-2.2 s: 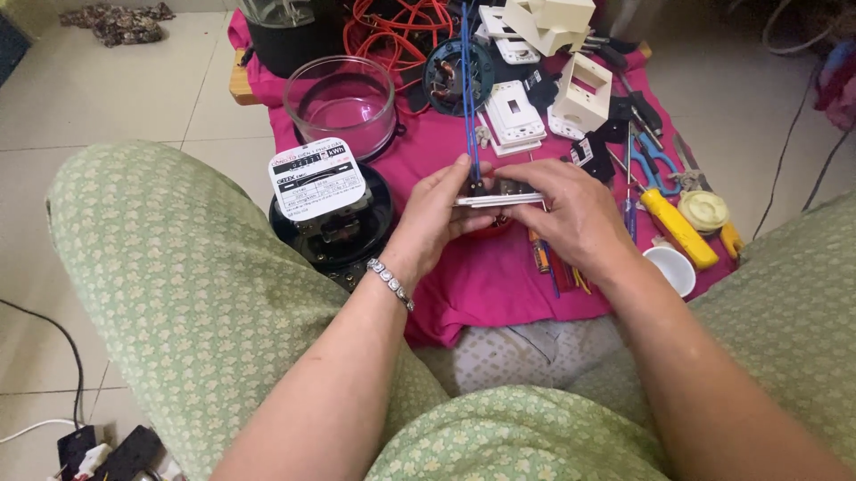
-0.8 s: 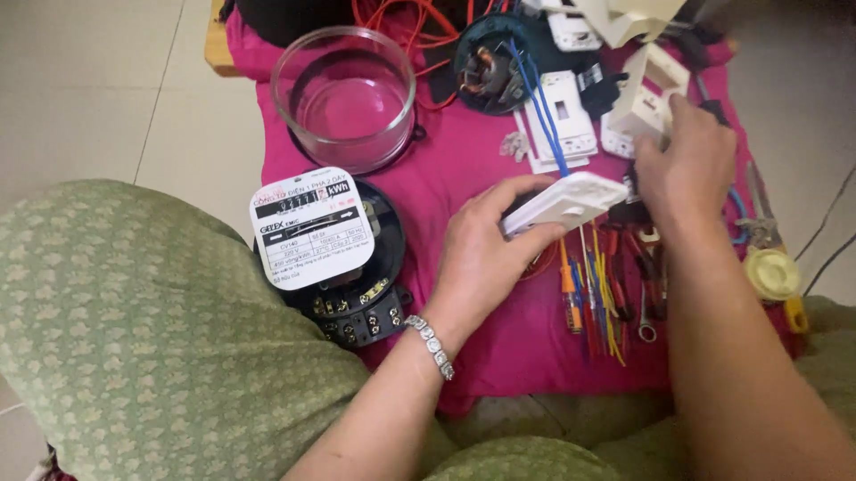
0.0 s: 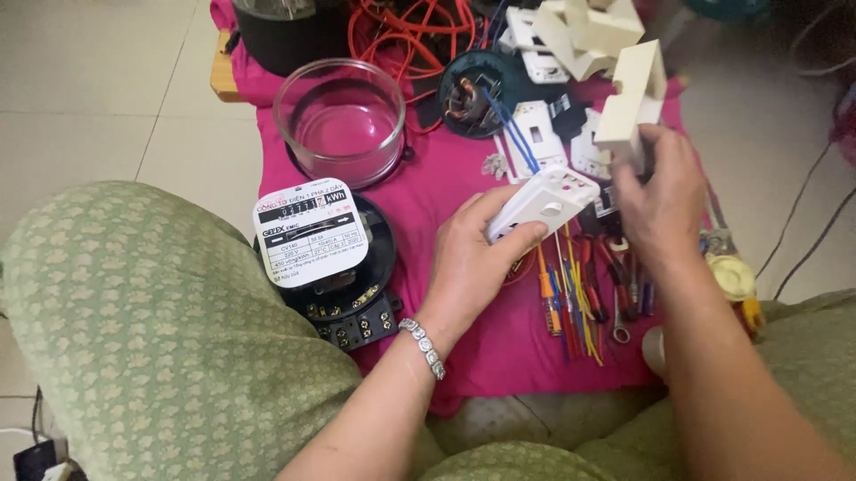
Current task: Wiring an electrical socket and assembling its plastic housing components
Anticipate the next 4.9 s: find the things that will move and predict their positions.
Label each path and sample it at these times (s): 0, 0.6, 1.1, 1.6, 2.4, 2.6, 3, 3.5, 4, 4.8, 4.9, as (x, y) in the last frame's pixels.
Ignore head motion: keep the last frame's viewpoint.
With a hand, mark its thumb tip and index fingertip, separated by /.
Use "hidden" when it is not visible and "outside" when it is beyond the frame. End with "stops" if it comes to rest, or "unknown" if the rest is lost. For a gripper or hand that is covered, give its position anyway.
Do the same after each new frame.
white switch socket with blue wires: (543, 204) (495, 190) (487, 197) (493, 178) (528, 196) (545, 197) (579, 196) (575, 206) (620, 196) (634, 172) (636, 167)
cream plastic socket mounting box: (633, 103) (575, 189) (516, 222) (507, 231) (507, 231) (514, 229) (503, 225) (507, 226) (490, 213) (468, 198) (466, 198)
left hand: (536, 233)/(526, 190) (501, 197)/(486, 173) (498, 209)/(482, 179) (484, 208)/(478, 173) (519, 236)/(505, 184) (495, 215)/(484, 190) (483, 217)/(458, 219) (485, 231)/(467, 210) (478, 202)/(460, 194) (454, 219)/(423, 174) (454, 219)/(429, 174)
right hand: (623, 161)/(639, 134) (576, 201)/(587, 179) (513, 259)/(502, 231) (501, 217)/(530, 173) (503, 205)/(529, 186) (532, 184)/(552, 179) (583, 178)/(584, 183) (583, 183)/(574, 195) (647, 164)/(608, 186) (636, 182)/(653, 158) (625, 189)/(658, 140)

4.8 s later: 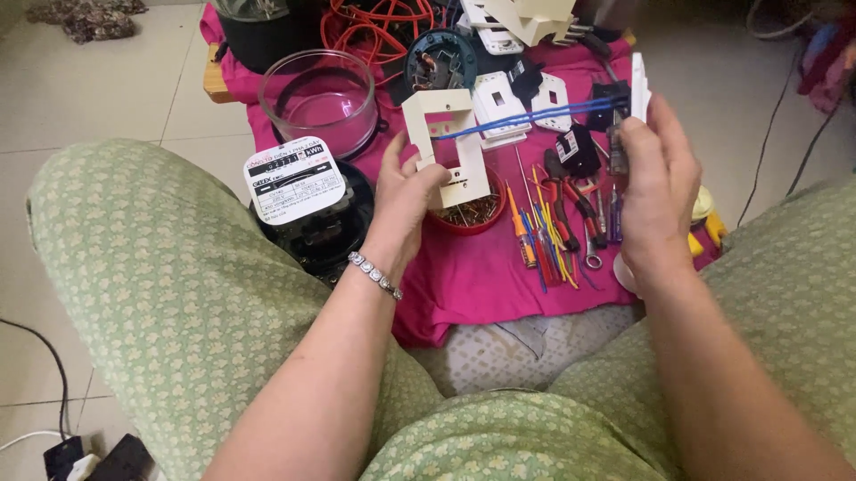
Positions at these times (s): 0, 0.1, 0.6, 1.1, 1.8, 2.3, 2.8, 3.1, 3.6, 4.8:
white switch socket with blue wires: (633, 118) (635, 110) (604, 124) (602, 124) (562, 139) (605, 120) (623, 119) (593, 131) (551, 153) (508, 159)
cream plastic socket mounting box: (447, 147) (445, 147) (443, 148) (439, 144) (442, 145) (442, 143) (454, 151) (466, 155) (478, 157) (478, 150)
left hand: (438, 179)/(404, 133) (438, 179)/(411, 132) (442, 175)/(414, 138) (437, 173)/(408, 135) (441, 175)/(413, 137) (440, 174)/(412, 135) (456, 182)/(425, 134) (464, 185)/(430, 131) (482, 191)/(453, 136) (493, 163)/(479, 134)
right hand: (635, 127)/(653, 103) (622, 135)/(660, 80) (581, 157)/(634, 79) (575, 163)/(634, 77) (539, 187)/(591, 87) (582, 154)/(632, 84) (597, 130)/(640, 106) (562, 144)/(614, 106) (519, 162)/(572, 130) (487, 186)/(539, 117)

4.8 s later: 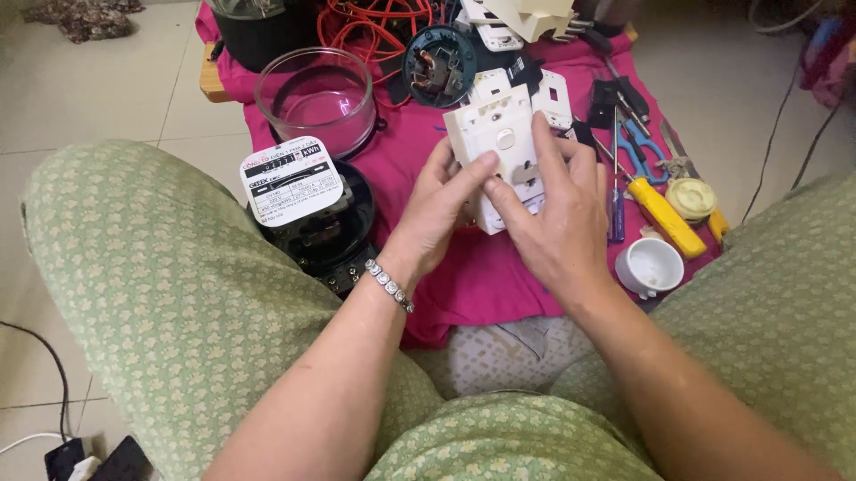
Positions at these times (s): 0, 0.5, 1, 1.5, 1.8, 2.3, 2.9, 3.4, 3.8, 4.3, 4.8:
white switch socket with blue wires: (508, 158) (500, 166) (491, 171) (489, 171) (486, 174) (484, 173) (472, 164) stops
cream plastic socket mounting box: (479, 150) (472, 167) (468, 170) (467, 170) (466, 171) (465, 170) (456, 163) stops
left hand: (493, 162)/(478, 131) (491, 150)/(476, 132) (484, 148)/(469, 139) (482, 149)/(466, 139) (481, 149)/(465, 138) (488, 149)/(465, 138) (466, 133)/(456, 133) (472, 135)/(458, 136) (474, 136)/(459, 134) stops
right hand: (486, 185)/(539, 115) (512, 165)/(504, 152) (500, 172)/(497, 153) (496, 174)/(496, 150) (492, 176)/(492, 152) (492, 178)/(492, 152) (498, 177)/(488, 151) (498, 179)/(488, 150) (500, 177)/(488, 150) (501, 175)/(488, 147) (490, 186)/(485, 152)

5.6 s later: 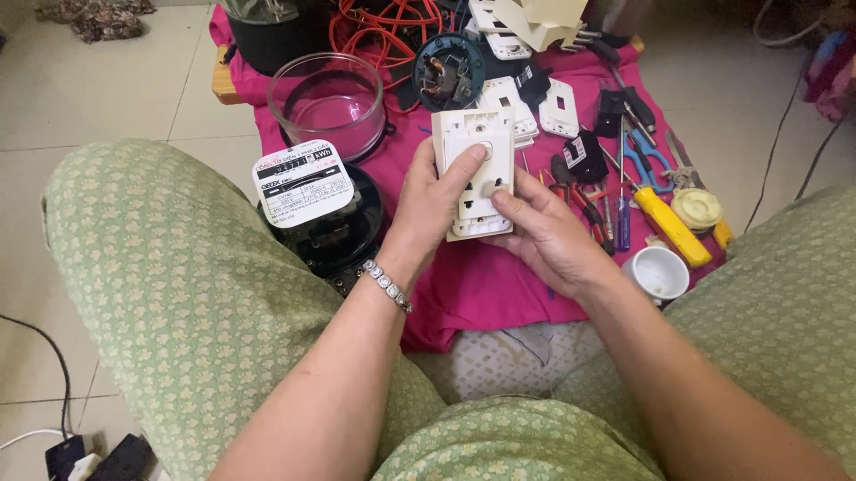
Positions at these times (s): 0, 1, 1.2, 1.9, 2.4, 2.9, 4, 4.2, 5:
white switch socket with blue wires: (481, 174) (482, 171) (480, 172) (479, 172) (461, 163) (446, 154) (464, 172) stops
cream plastic socket mounting box: (464, 171) (466, 168) (464, 169) (463, 169) (436, 152) (423, 147) (443, 157) stops
left hand: (489, 151)/(465, 139) (507, 174)/(469, 141) (507, 174)/(470, 143) (502, 171)/(471, 149) (486, 170)/(443, 135) (475, 160)/(433, 130) (480, 186)/(444, 146) stops
right hand: (494, 193)/(489, 159) (499, 191)/(495, 153) (497, 192)/(494, 153) (500, 190)/(495, 151) (549, 190)/(550, 182) (522, 233)/(509, 228) (503, 212)/(501, 208) (491, 214)/(501, 214) (489, 215)/(507, 215)

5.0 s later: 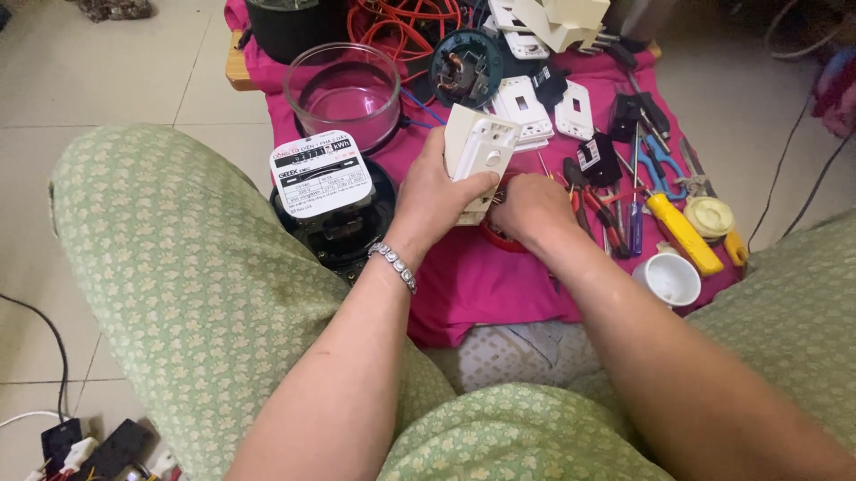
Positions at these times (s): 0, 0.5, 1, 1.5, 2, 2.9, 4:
white switch socket with blue wires: (484, 166) (485, 165) (491, 167) (493, 170) (494, 166) (487, 148) (474, 153)
cream plastic socket mounting box: (463, 150) (463, 149) (470, 153) (473, 153) (473, 148) (467, 132) (451, 140)
small metal screw: hidden hidden (520, 149) (513, 154) (514, 147) (507, 127) (525, 142)
left hand: (498, 182)/(463, 139) (502, 178)/(464, 137) (504, 185)/(469, 143) (503, 186)/(471, 146) (503, 188)/(473, 145) (504, 168)/(467, 119) (494, 164)/(452, 130)
right hand: (502, 212)/(519, 212) (542, 200)/(540, 186) (530, 164)/(525, 155) (525, 161)/(525, 153) (528, 150)/(519, 169) (520, 133)/(513, 151) (529, 149)/(525, 156)

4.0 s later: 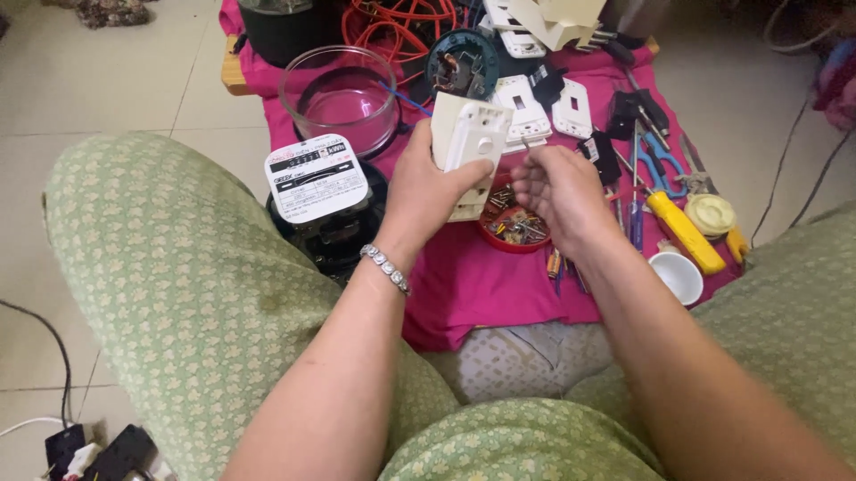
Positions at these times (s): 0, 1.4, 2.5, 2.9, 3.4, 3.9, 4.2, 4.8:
white switch socket with blue wires: (475, 158) (560, 194) (496, 182) stops
cream plastic socket mounting box: (452, 144) (550, 164) (471, 167) (480, 170) (484, 173) stops
left hand: (495, 169)/(453, 134) (549, 218)/(538, 149) (516, 194)/(483, 154) (510, 181)/(485, 150) (503, 178)/(479, 141) (504, 183)/(479, 144) (506, 186)/(480, 147) (507, 186)/(482, 151)
right hand: (530, 153)/(526, 160) (610, 154)/(607, 151) (524, 181)/(524, 159) (514, 192)/(524, 154) (502, 200)/(518, 154) stops

